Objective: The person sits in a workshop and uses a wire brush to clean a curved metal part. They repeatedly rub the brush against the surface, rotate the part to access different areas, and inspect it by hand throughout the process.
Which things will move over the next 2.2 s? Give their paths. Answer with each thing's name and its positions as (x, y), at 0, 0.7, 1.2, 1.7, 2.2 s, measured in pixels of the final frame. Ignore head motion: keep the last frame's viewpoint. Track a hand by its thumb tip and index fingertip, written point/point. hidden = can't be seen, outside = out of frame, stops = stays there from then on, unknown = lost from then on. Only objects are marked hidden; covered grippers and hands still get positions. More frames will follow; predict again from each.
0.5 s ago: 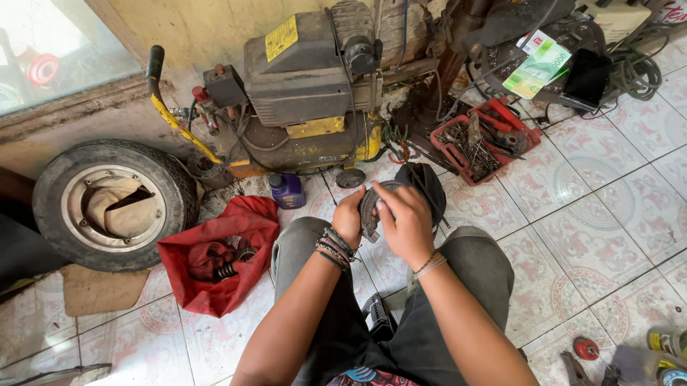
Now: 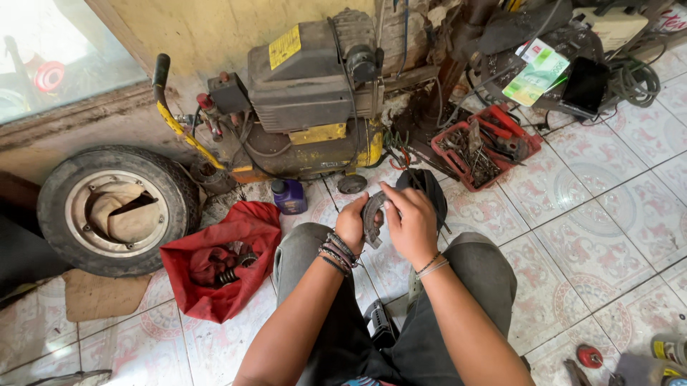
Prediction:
left hand: (365, 195)/(378, 218) (367, 195)/(379, 216) (374, 195)/(382, 203) (374, 201)/(383, 209) (363, 199)/(374, 212)

